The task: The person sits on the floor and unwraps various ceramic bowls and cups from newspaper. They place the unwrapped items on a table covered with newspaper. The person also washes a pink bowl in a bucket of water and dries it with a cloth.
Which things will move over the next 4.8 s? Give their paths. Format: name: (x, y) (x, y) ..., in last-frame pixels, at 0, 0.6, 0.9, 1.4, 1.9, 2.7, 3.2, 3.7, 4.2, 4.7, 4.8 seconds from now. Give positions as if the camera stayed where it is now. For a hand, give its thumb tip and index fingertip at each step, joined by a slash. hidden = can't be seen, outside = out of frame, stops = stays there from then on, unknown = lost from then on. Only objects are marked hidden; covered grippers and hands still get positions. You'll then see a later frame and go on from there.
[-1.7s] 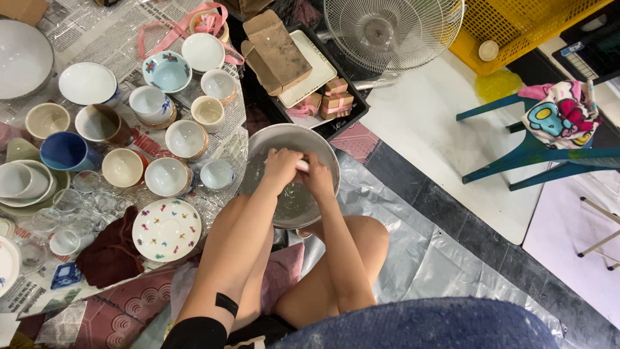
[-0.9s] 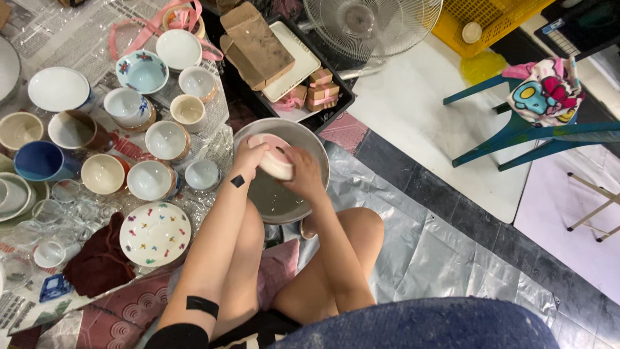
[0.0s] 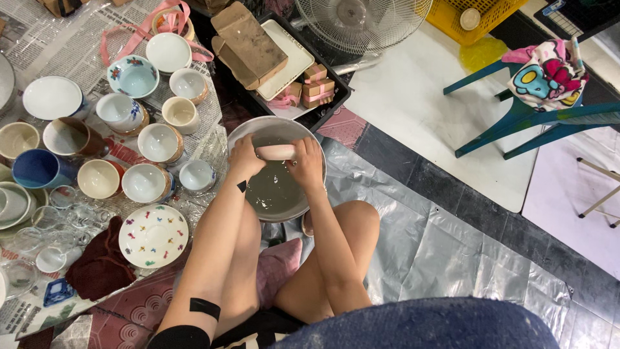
pink ceramic bowl: (276, 152) (277, 151) (273, 157) (280, 175) (276, 178) (270, 183) (274, 164) (288, 166) (273, 154) (270, 147) (272, 147)
left hand: (264, 161)/(250, 134) (267, 148)/(265, 145) (259, 150)/(250, 136) (271, 163)/(258, 147) (271, 162)/(259, 149) (268, 151)/(261, 143) (267, 155)/(261, 148) (271, 168)/(264, 166) (267, 151)/(257, 145) (260, 142)/(251, 136) (261, 139)/(251, 136)
right hand: (288, 161)/(295, 143) (289, 165)/(297, 151) (298, 151)/(282, 154) (288, 170)/(297, 164) (276, 180)/(283, 171) (270, 189)/(276, 179) (287, 158)/(289, 163) (302, 157)/(298, 164) (288, 166)/(289, 163) (277, 174)/(286, 164) (283, 164)/(284, 160)

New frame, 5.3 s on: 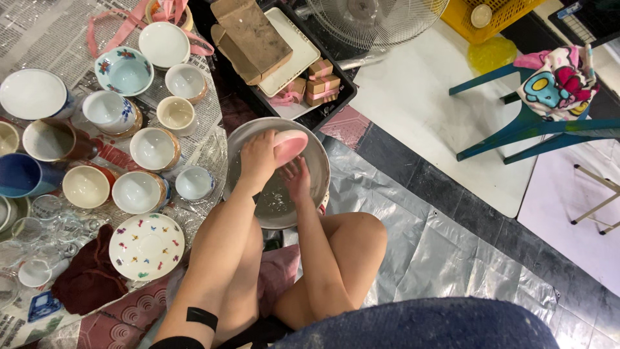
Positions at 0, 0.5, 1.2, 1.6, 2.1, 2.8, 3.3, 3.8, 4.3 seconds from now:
pink ceramic bowl: (287, 147) (294, 134) (284, 148) (287, 143) (291, 149) (282, 149) (268, 158) (266, 155) (266, 148)
left hand: (279, 146)/(274, 134) (282, 136)/(278, 121) (268, 133)/(263, 131) (268, 134)/(263, 135) (256, 120)/(254, 116) (271, 143)/(263, 141) (261, 152)/(247, 146) (253, 150)/(240, 146) (254, 137)/(242, 141)
right hand: (301, 158)/(293, 152) (304, 159)/(291, 157) (304, 154)/(296, 150) (303, 150)/(311, 139) (303, 147)/(313, 134) (301, 146)/(300, 151) (275, 160)/(275, 171) (291, 146)/(280, 149) (251, 170)/(255, 148)

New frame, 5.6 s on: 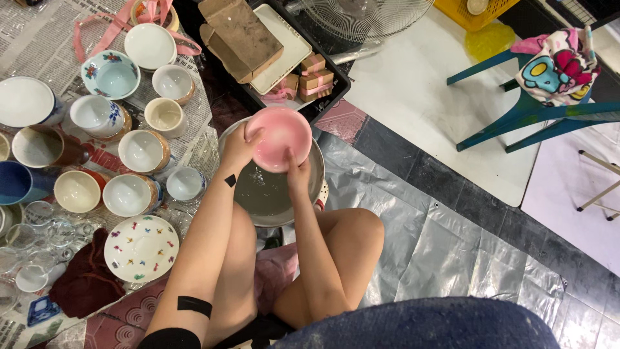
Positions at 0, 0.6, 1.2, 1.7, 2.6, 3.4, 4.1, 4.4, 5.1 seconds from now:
pink ceramic bowl: (278, 139) (291, 142) (293, 141) (289, 157) (283, 158) (281, 151) stops
dark maroon cloth: (85, 278) (85, 278) (85, 278) (85, 278) (85, 278) (85, 278) (74, 269) (50, 279) outside
left hand: (265, 131)/(256, 125) (240, 118)/(251, 124) (278, 143)/(276, 142) (277, 157)/(271, 149) (264, 141)/(256, 139) (96, 285)/(59, 272) (95, 281)/(60, 270) (52, 287)/(21, 294) outside
right hand: (290, 150)/(290, 146) (310, 154)/(313, 139) (313, 147)/(312, 141) (303, 153)/(308, 143) (296, 159)/(295, 162) (290, 154)/(299, 154) (294, 157)/(293, 161) (293, 155)/(292, 158) (296, 154)/(298, 151)

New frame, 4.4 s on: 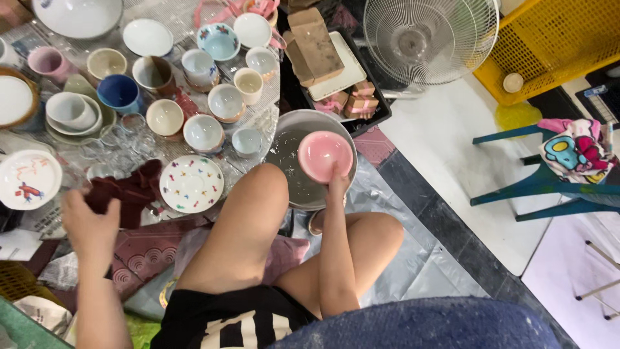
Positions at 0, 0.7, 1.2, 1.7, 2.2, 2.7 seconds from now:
pink ceramic bowl: (325, 156) (328, 155) (327, 157) (332, 156) (332, 157) (339, 154)
dark maroon cloth: (123, 194) (94, 179) (90, 182) (107, 186) (163, 184) (261, 188)
left hand: (118, 204)/(94, 201) (77, 181)/(29, 165) (71, 185)/(28, 178) (86, 197)/(79, 177) (133, 197)/(129, 177) (245, 180)/(231, 168)
right hand: (337, 161)/(334, 164) (341, 159)/(343, 158) (341, 159)/(344, 161) (343, 159)/(347, 166) (341, 163)/(335, 163) (343, 160)/(334, 162)

